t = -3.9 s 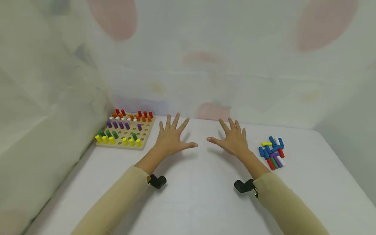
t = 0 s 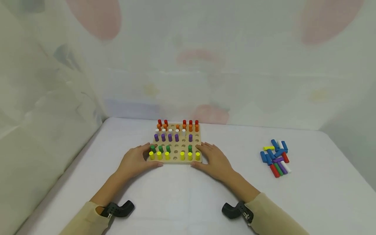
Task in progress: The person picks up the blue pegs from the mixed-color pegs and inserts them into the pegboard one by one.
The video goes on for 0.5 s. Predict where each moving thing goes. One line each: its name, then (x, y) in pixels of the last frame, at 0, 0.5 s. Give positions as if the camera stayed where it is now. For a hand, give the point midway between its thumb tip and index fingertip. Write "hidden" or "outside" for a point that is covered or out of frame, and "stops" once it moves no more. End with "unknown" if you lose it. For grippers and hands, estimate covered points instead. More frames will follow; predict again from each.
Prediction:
wooden pegboard with colored pegs: (177, 143) (204, 143)
left hand: (153, 154) (181, 154)
right hand: (190, 155) (216, 155)

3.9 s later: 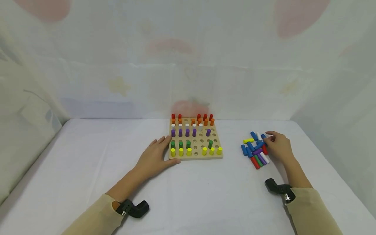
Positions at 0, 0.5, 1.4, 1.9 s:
blue peg: (264, 137) (266, 136) (274, 131) (239, 124)
right hand: (262, 137) (263, 135) (269, 129) (234, 120)

